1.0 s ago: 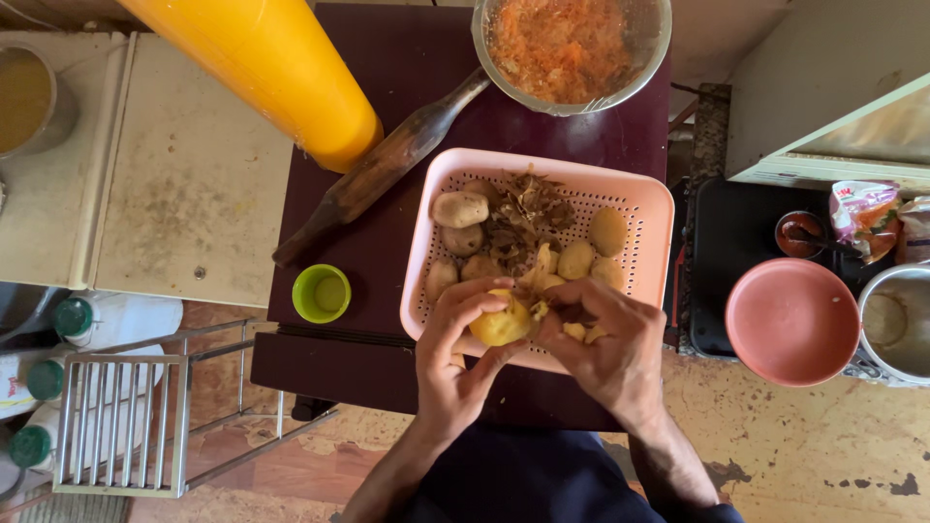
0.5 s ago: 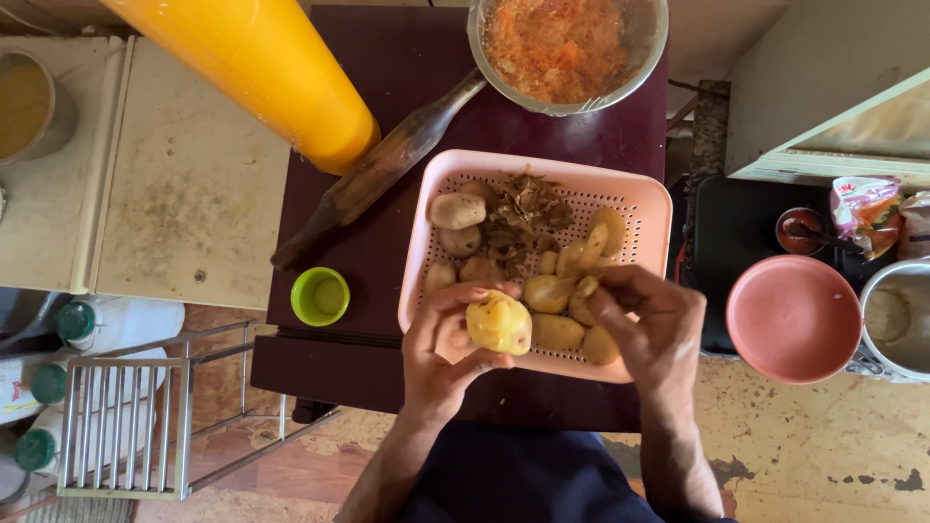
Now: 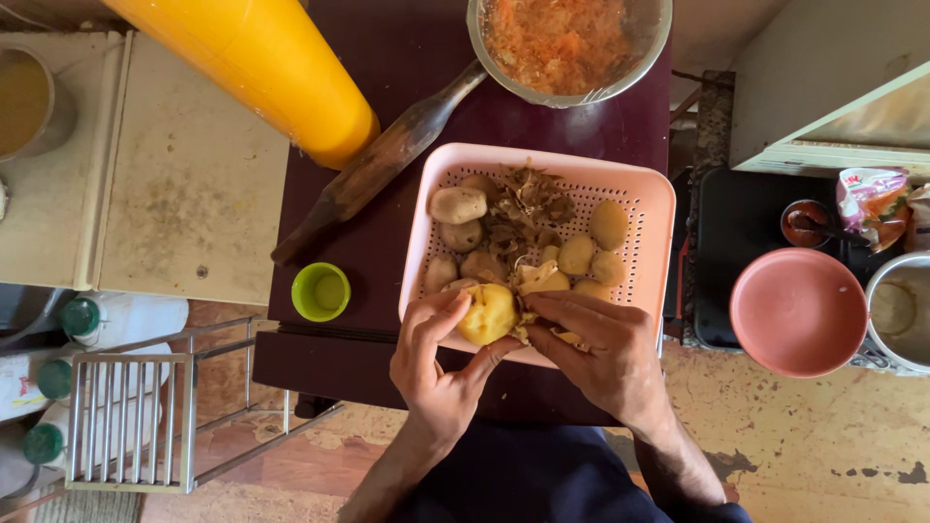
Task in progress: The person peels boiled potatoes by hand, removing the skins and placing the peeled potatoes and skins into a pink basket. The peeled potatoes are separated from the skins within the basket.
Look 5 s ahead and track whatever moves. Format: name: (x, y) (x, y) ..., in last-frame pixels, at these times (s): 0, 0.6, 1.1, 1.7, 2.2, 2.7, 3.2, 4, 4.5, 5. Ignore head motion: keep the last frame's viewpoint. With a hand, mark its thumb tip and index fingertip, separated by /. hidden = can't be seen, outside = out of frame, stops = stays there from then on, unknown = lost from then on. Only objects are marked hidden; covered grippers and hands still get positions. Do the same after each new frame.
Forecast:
yellow peeled potato: (488, 312) (493, 309) (490, 318) (504, 321) (496, 305) (506, 315) (500, 318) (518, 322) (520, 326) (538, 319)
bunch of potato skin strips: (541, 285) (543, 281) (538, 286) (548, 293) (539, 298) (590, 260) (537, 282) (550, 285) (552, 285) (594, 250)
left hand: (521, 341)/(465, 296) (509, 337)/(476, 292) (515, 341)/(474, 311) (517, 359)/(479, 303) (510, 354)/(484, 262) (498, 350)/(502, 281) (511, 346)/(497, 283) (520, 358)/(521, 301) (523, 366)/(528, 304) (542, 350)/(543, 294)
right hand: (532, 333)/(536, 298) (542, 318)/(540, 295) (537, 322)/(532, 299) (561, 317)/(560, 301) (548, 319)/(548, 301) (605, 290)/(599, 274) (542, 321)/(538, 297) (562, 318)/(560, 299) (556, 332)/(556, 308) (615, 271)/(615, 251)

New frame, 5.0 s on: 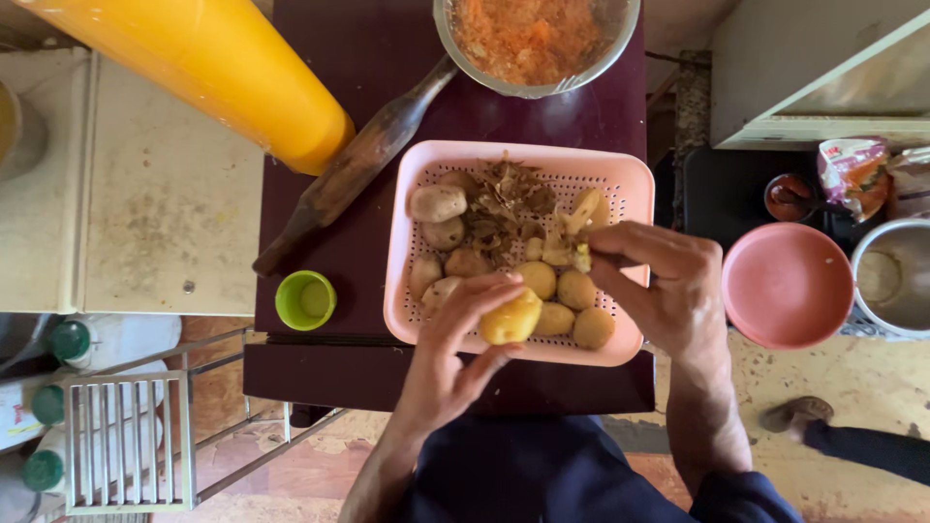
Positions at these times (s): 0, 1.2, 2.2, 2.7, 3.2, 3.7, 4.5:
yellow peeled potato: (510, 315) (553, 286) stops
pale oval potato with skin: (437, 202) (447, 205) (431, 264) (432, 273) (451, 283) (458, 286) (471, 284)
bunch of potato skin strips: (570, 240) (486, 207) hidden hidden hidden hidden hidden
left hand: (524, 344)/(521, 288) (426, 230)/(439, 185) (412, 290)/(418, 219) (423, 299)/(421, 227) (464, 315)/(452, 247) (488, 318)/(455, 246) (487, 311)/(470, 248)
right hand: (592, 260)/(591, 239) (498, 223)/(496, 213) (500, 243)/(494, 239) (484, 246)/(477, 226) (493, 297)/(491, 271) (500, 294)/(495, 273) (504, 293)/(505, 277)

